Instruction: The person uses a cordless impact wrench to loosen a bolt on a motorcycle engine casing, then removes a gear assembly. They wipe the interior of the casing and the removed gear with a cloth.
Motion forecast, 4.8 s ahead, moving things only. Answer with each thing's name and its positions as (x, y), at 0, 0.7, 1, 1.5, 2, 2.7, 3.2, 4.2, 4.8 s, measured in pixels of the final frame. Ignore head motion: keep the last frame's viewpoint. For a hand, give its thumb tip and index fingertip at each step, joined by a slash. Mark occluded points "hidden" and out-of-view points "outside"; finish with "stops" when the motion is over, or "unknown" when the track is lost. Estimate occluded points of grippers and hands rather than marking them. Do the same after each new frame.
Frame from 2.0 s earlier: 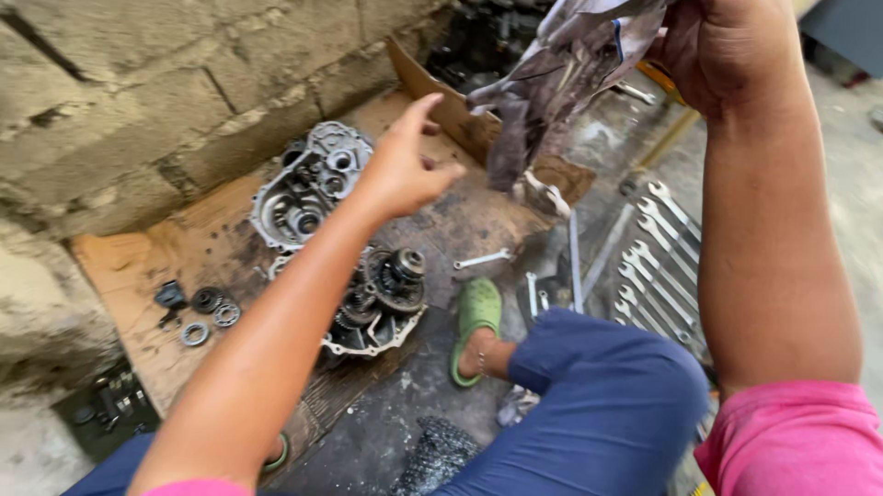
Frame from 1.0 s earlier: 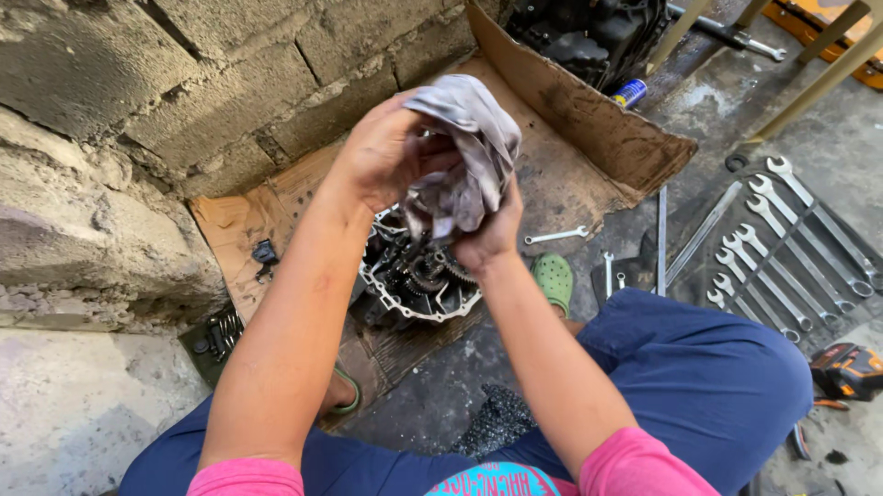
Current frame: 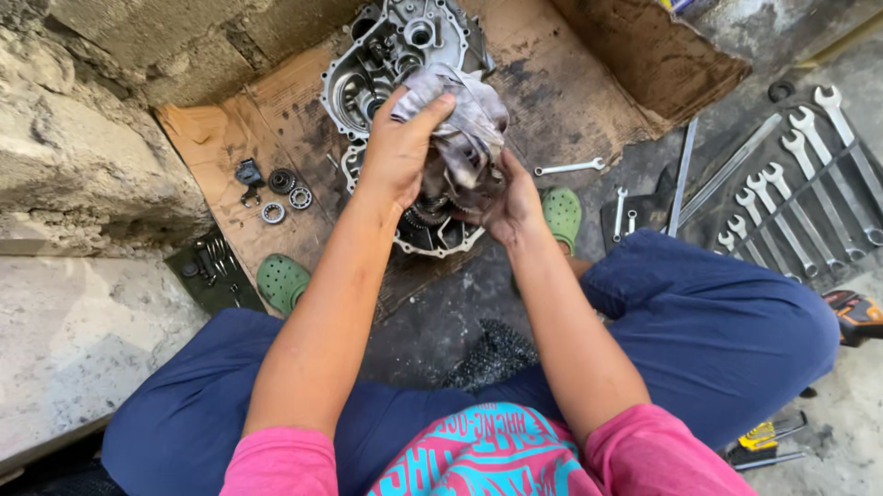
stained white-grey cloth: (459, 124) (423, 146) (399, 175) (389, 225) (391, 240) (409, 242) (397, 244) (526, 236) (504, 230)
left hand: (444, 102)/(441, 84) (398, 120)/(399, 132) (386, 143)/(373, 145) (347, 157)/(337, 143) (346, 163)/(332, 151) stops
right hand: (508, 146)/(477, 146) (473, 106)/(435, 106) (411, 177)/(403, 158) (395, 249)/(394, 226) (394, 263)/(394, 240) (414, 254)/(406, 228) (412, 261)/(392, 242) (519, 220)/(531, 217) (504, 207)/(516, 202)

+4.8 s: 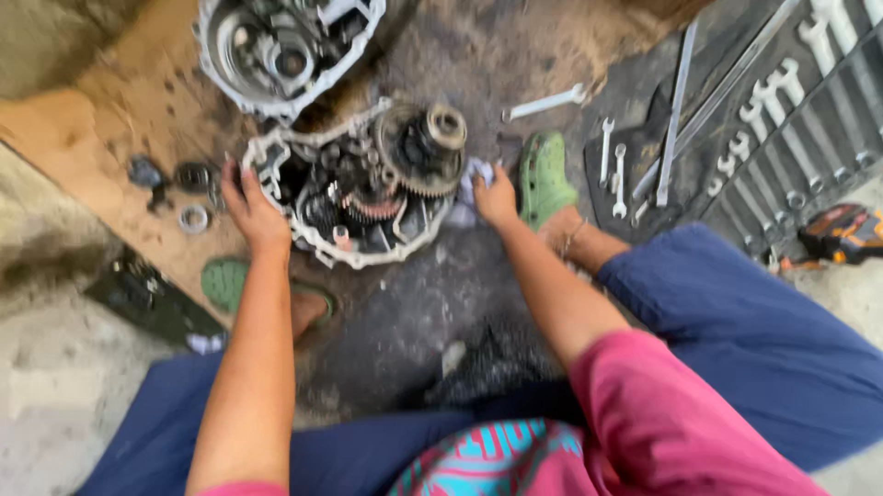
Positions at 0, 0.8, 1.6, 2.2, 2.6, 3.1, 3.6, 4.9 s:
stained white-grey cloth: (469, 190) (434, 245) (374, 248) (482, 184) (459, 210) (458, 219) (333, 233) (314, 140)
left hand: (239, 158)/(224, 143) (240, 159)/(224, 145) (242, 158)/(223, 147) (241, 157)/(221, 143) (240, 160)/(222, 146) (244, 162)/(225, 152) (238, 177)/(228, 160) (249, 196)/(237, 181)
right hand: (464, 164)/(478, 152) (439, 233)/(447, 221) (366, 273)/(372, 254) (478, 170)/(490, 158) (453, 199)/(459, 176) (443, 229)/(446, 213) (344, 230)/(334, 195) (326, 157)/(308, 134)

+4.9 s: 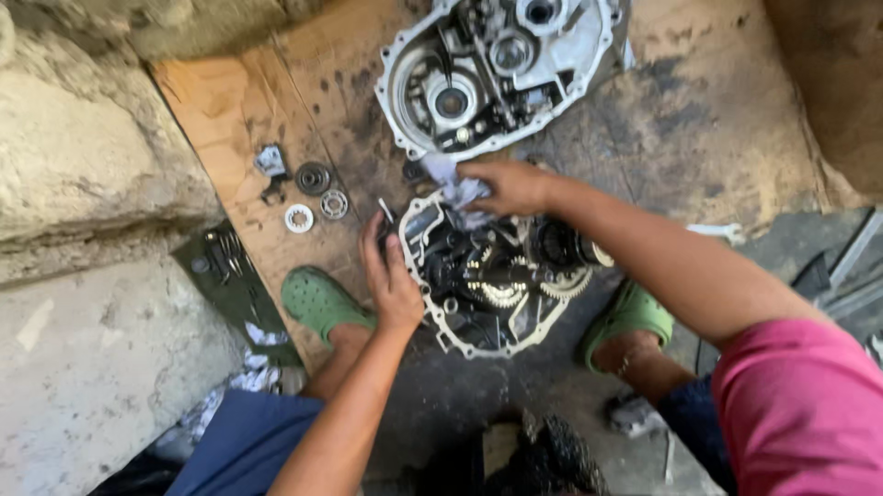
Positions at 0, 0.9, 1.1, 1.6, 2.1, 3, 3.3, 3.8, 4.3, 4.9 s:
stained white-grey cloth: (458, 189) (530, 158) (521, 171) (554, 156) (473, 193) (450, 175) (595, 75) (660, 114) (561, 263) (543, 256)
left hand: (391, 241)/(380, 217) (387, 243)/(379, 219) (386, 246)/(379, 221) (385, 245)/(378, 219) (382, 243)/(375, 218) (387, 235)/(372, 213) (390, 218)/(375, 198) (397, 197)/(365, 185) (395, 192)/(364, 186) (394, 193)/(357, 192)
right hand: (465, 211)/(453, 181) (552, 175)/(534, 144) (545, 190)/(529, 165) (563, 183)/(544, 157) (485, 212)/(464, 189) (456, 182)/(444, 152) (606, 92)/(603, 53) (667, 133)/(708, 108) (550, 277)/(576, 262) (511, 279)/(537, 269)

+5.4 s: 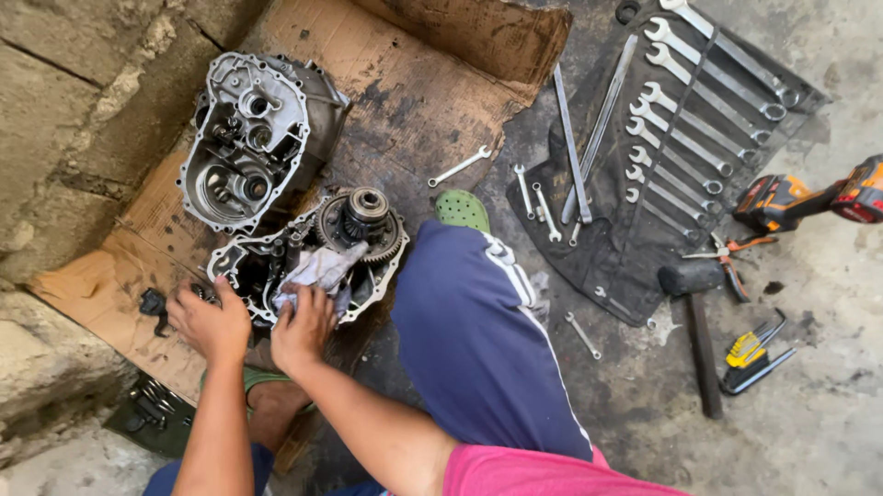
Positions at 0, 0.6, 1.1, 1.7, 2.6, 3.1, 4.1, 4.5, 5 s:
stained white-grey cloth: (320, 273) (184, 252) (186, 272) (267, 274) (260, 272) (247, 272) (249, 232) (395, 130) (370, 217)
left hand: (224, 277)/(186, 276) (166, 278)/(162, 262) (181, 270)/(157, 266) (288, 292)/(264, 278) (285, 290)/(255, 274) (261, 286)/(233, 272) (243, 237)/(224, 232) (362, 144)/(345, 122) (313, 252)/(325, 264)
right hand: (289, 301)/(293, 288) (183, 279)/(190, 261) (490, 1)/outside (537, 223)/(543, 203) (577, 368)/(586, 362) (563, 290)/(576, 294) (544, 207)/(551, 205) (409, 130)/(399, 118) (376, 220)/(371, 205)

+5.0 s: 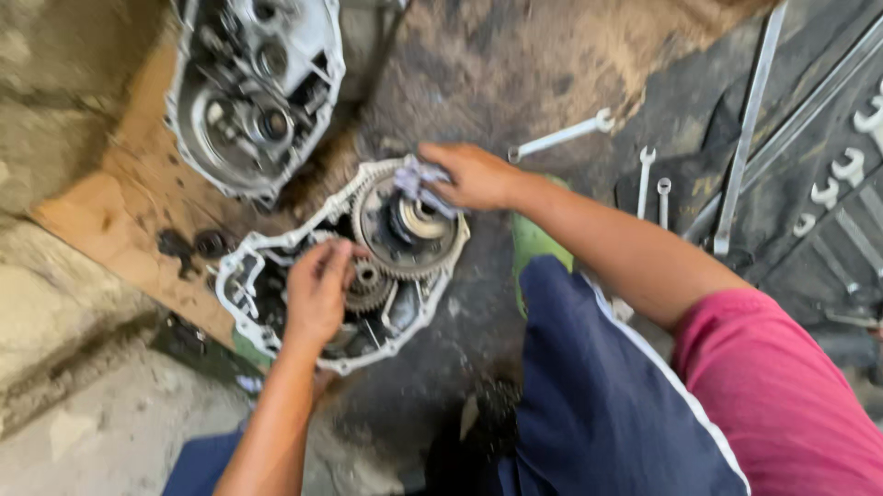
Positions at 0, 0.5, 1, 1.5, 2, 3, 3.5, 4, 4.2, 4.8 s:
stained white-grey cloth: (422, 185) (409, 172) (434, 171) (409, 159) (429, 167) (441, 174) (433, 172) (441, 172) stops
left hand: (345, 249)/(361, 260) (336, 239)/(349, 249) (436, 251)/(392, 208) (446, 232)/(387, 173) (438, 234)/(383, 156) (455, 233)/(390, 149) (434, 238)/(405, 181) stops
right hand: (431, 190)/(426, 166) (421, 181)/(405, 151) (447, 185)/(429, 156) (436, 181)/(412, 158) (443, 179)/(423, 154) (428, 181)/(414, 157) (423, 177)/(409, 154) (435, 177)/(422, 153) stops

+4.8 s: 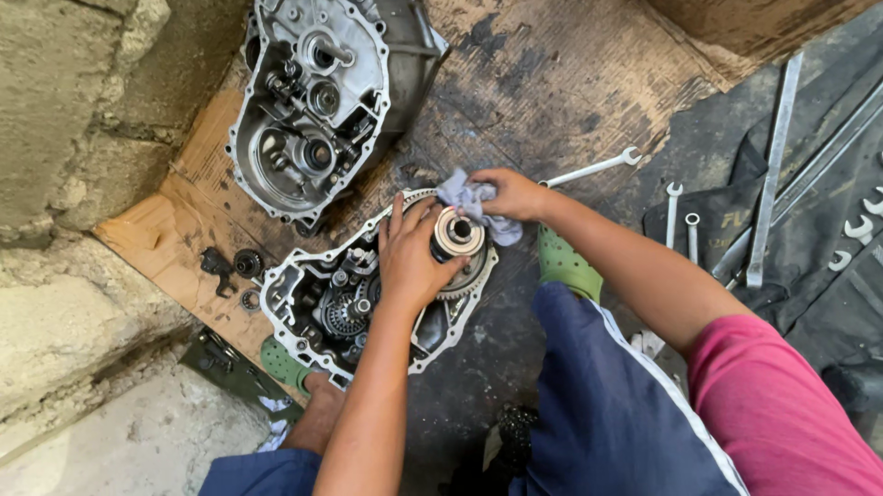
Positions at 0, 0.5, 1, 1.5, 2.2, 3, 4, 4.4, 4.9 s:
stained white-grey cloth: (476, 203) (463, 195) (479, 207) (489, 212) (476, 202) (490, 207) (463, 200) (455, 200) (453, 197)
left hand: (467, 261)/(441, 210) (474, 258)/(434, 223) (469, 263)/(436, 223) (475, 257)/(434, 230) (478, 255)/(431, 229) (479, 261)/(435, 222) (473, 263)/(444, 214) stops
right hand: (464, 210)/(456, 185) (445, 195)/(444, 172) (468, 213)/(459, 184) (483, 219)/(475, 197) (467, 215)/(456, 191) (490, 222)/(477, 201) (471, 218)/(458, 194) (466, 221)/(455, 196) (460, 211)/(446, 186)

